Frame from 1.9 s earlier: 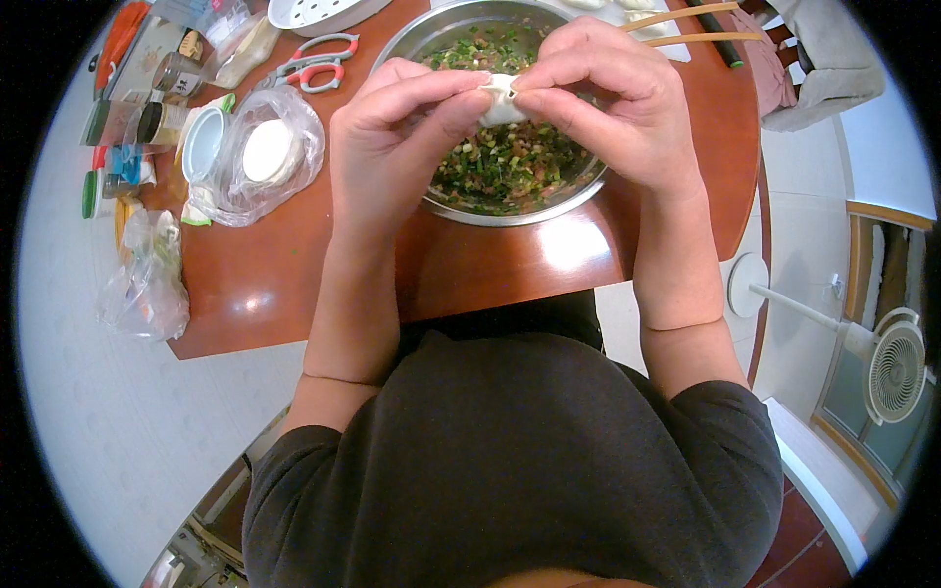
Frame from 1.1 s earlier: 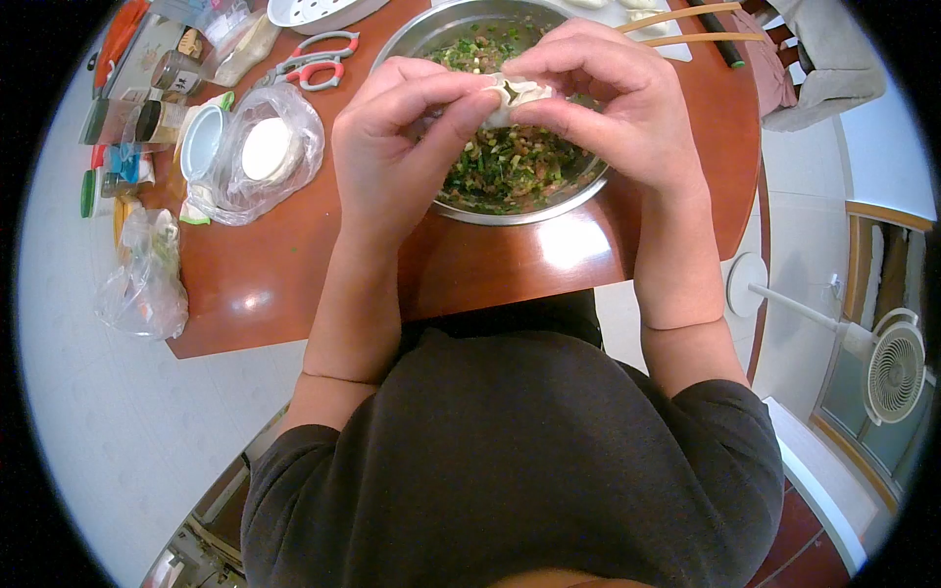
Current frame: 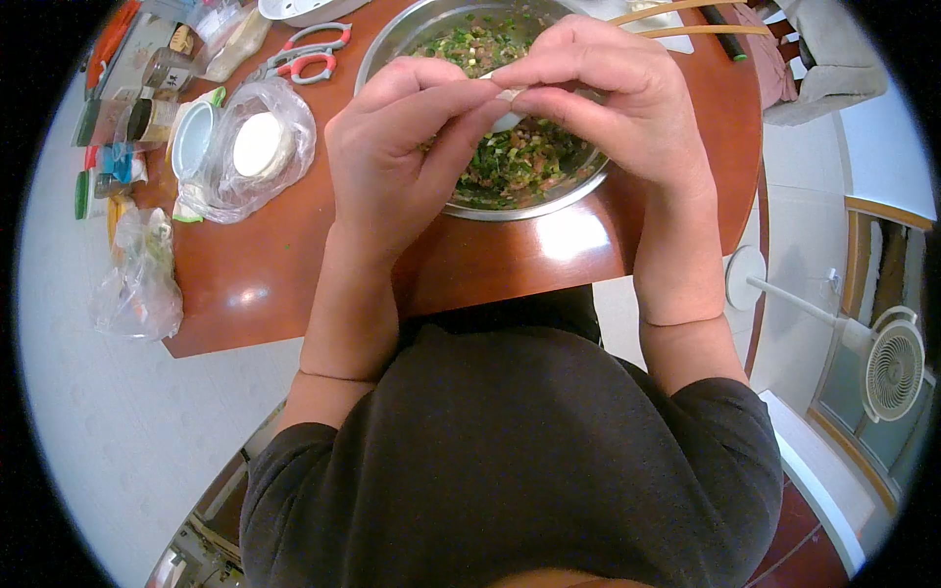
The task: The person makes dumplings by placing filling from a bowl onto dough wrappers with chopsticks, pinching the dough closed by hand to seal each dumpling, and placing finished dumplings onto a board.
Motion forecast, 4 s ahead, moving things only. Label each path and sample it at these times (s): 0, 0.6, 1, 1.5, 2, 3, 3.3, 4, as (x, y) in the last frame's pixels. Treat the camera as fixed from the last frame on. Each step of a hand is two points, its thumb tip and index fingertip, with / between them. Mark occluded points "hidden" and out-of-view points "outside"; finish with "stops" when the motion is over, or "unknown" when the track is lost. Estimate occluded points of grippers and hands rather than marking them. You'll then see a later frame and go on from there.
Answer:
pleated white dumpling: (504, 107) (509, 109) (502, 95) (478, 59) (485, 85) (487, 78) (489, 78) (481, 89)
left hand: (494, 106)/(489, 85) (493, 110)/(488, 91) (491, 114)/(466, 54) (487, 93)/(459, 25) (427, 73)/(496, 53) (469, 74)/(478, 46) (480, 88)/(481, 57) (500, 109)/(467, 67)
right hand: (523, 92)/(508, 72) (527, 94)/(513, 75) (531, 82)/(520, 67) (534, 67)/(520, 52) (555, 45)/(514, 6) (520, 87)/(526, 71) (512, 95)/(522, 75) (521, 95)/(498, 72)

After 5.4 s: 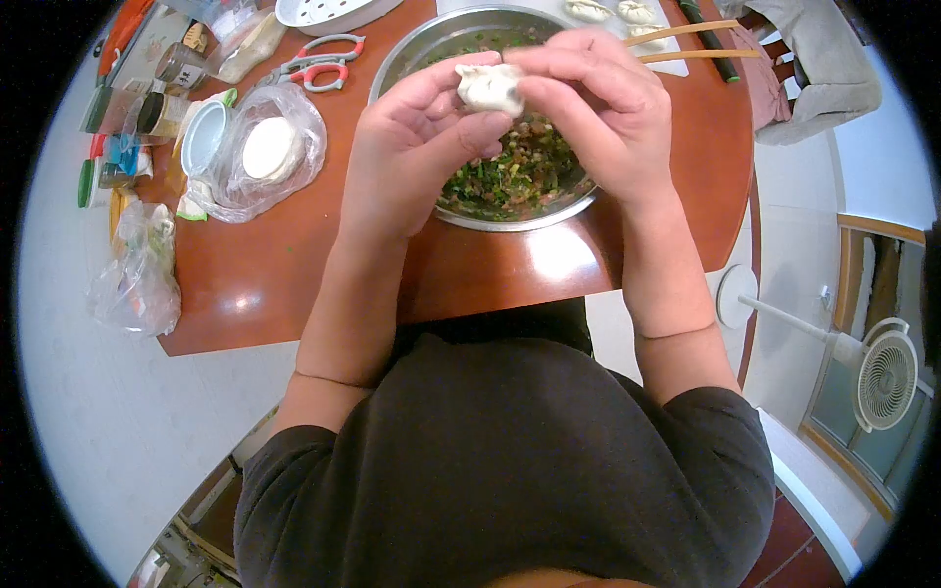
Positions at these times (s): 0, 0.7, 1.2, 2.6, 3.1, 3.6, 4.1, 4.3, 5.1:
pleated white dumpling: (490, 88) (508, 101) (482, 75) (493, 99) (476, 87) (488, 87) outside (619, 15) (608, 26)
left hand: (501, 122)/(492, 60) (509, 133)/(508, 73) (474, 92)/(486, 58) (509, 131)/(482, 59) (499, 121)/(482, 56) (516, 118)/(495, 48) (604, 1)/outside (618, 31)/(621, 9) outside
right hand: (528, 84)/(515, 63) (537, 77)/(514, 55) (542, 80)/(528, 62) (532, 82)/(527, 75) (543, 77)/(519, 52) (585, 62)/(582, 21) (798, 78)/(775, 57) (781, 59)/(726, 30) (698, 22)/(645, 18)

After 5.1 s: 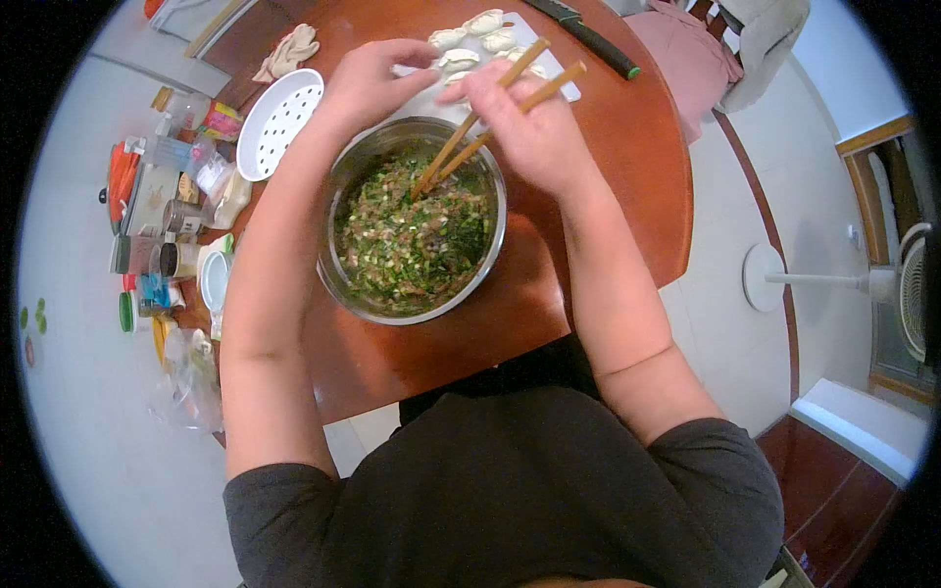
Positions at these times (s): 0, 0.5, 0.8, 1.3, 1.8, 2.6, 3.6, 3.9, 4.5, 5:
pair of wooden chopsticks: (493, 116) (431, 268) (474, 151) (508, 116) (513, 133) (536, 115) (485, 133) (491, 118) (483, 115) (478, 125)
round dough wrapper: (262, 285) (262, 285) (262, 285) (263, 279) (260, 278) (291, 225) (298, 224) (301, 222) (299, 219) (286, 227)
left hand: (434, 76)/(432, 57) (247, 273)/(246, 265) (254, 293)/(248, 283) (269, 294)/(255, 277) (255, 291)/(251, 285) (246, 227)/(267, 190) (264, 225)/(282, 191) (269, 228)/(290, 190) (269, 228)/(291, 191) (257, 231)/(265, 200)
right hand: (470, 82)/(444, 102) (386, 269)/(395, 242) (434, 133)/(433, 135) (480, 91)/(477, 88) (473, 102)/(484, 121) (535, 60)/(528, 73) (481, 81)/(469, 107) (510, 55)/(485, 76) (500, 65)/(482, 87) (470, 83)/(463, 110)

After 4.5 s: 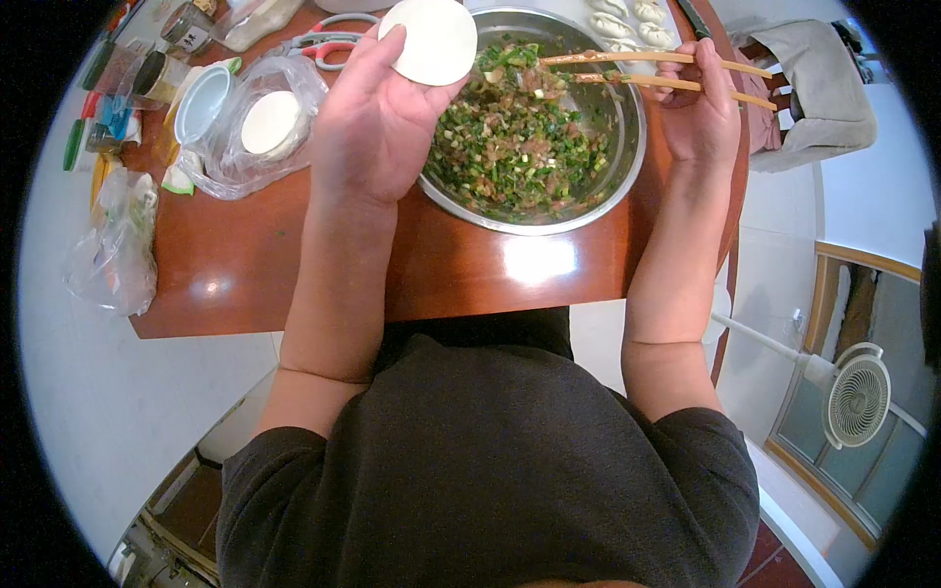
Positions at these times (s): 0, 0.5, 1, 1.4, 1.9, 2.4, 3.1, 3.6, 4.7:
pair of wooden chopsticks: (654, 69) (652, 75) (651, 65) (643, 63) (655, 65) (679, 72) (666, 75) (657, 59) (663, 73)
round dough wrapper: (429, 40) (416, 36) (428, 43) (507, 75) (489, 64) (432, 44) (433, 45) (458, 52) (437, 45)
left hand: (381, 28)/(423, 7) (365, 21)/outside (375, 27)/(424, 4) (435, 38)/(511, 35) (423, 38)/(495, 34) (375, 32)/(426, 6) (373, 34)/(434, 13) (406, 33)/(461, 21) (378, 31)/(434, 6)
right hand: (712, 51)/(685, 52) (687, 44)/(660, 57) (726, 54)/(697, 52) (718, 50)/(687, 46) (754, 65)/(719, 56) (748, 63)/(718, 57) (692, 49)/(667, 55) (745, 60)/(719, 56) (694, 49)/(669, 50)

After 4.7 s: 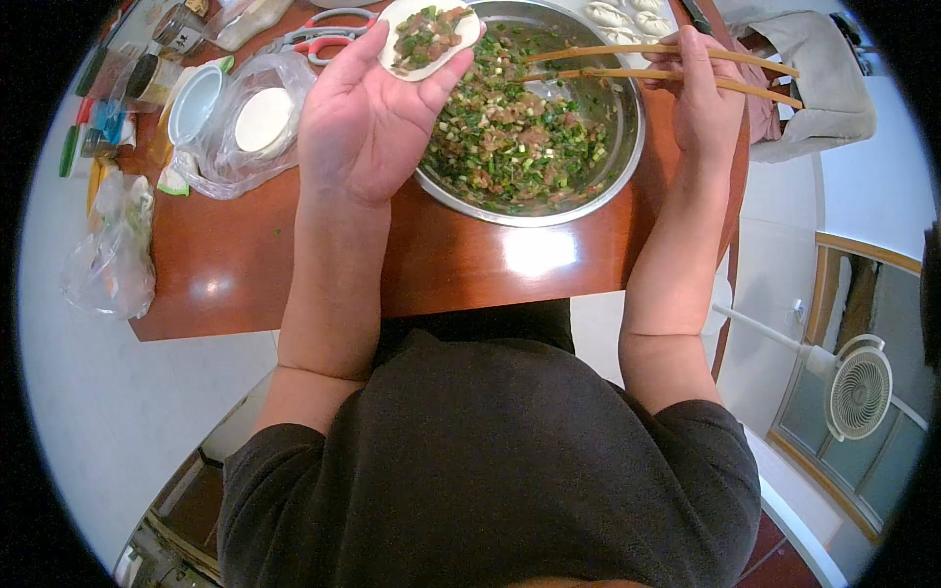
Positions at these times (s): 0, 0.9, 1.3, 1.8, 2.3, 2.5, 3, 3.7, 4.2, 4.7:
pair of wooden chopsticks: (662, 62) (668, 64) (676, 55) (679, 45) (667, 53) (668, 52) (667, 58) (670, 42) (649, 61) (645, 54)
round dough wrapper: (429, 37) (433, 38) (435, 39) (458, 47) (438, 40) (436, 39) (433, 38) (456, 46) (496, 64) (491, 61)
right hand: (693, 38)/(668, 39) (690, 38)/(669, 43) (735, 46)/(708, 46) (756, 53)/(725, 48) (729, 45)/(701, 43) (734, 46)/(706, 43) (713, 39)/(683, 41) (757, 56)/(722, 42) (734, 51)/(702, 44) (732, 48)/(696, 43)

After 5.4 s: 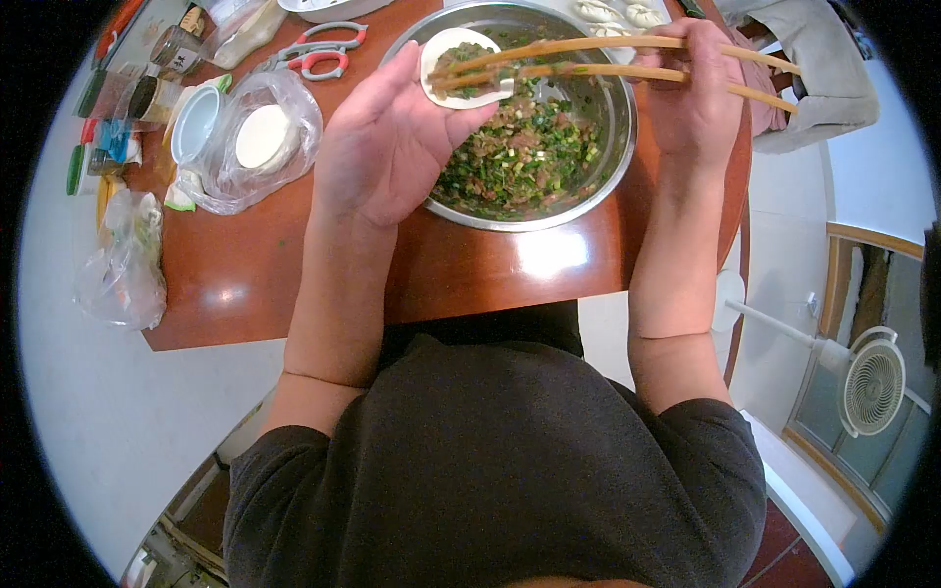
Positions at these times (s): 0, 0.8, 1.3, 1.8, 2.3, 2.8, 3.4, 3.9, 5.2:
pair of wooden chopsticks: (625, 56) (655, 50) (660, 49) (659, 50) (657, 55) (655, 51) (659, 52) (620, 53) (620, 53)
round dough wrapper: (466, 69) (467, 67) (464, 66) (461, 67) (456, 65) (447, 62) (436, 58) (447, 58) (485, 111)
left hand: (408, 42)/(471, 26) (396, 45)/(467, 29) (391, 46)/(467, 29) stops
right hand: (712, 35)/(667, 33) (742, 31)/(712, 40) (746, 45)/(714, 40) (746, 47)/(718, 43) (738, 43)/(706, 38) (731, 38)/(700, 38) (726, 35)/(696, 37) (763, 62)/(740, 47) (534, 120)/(531, 74)

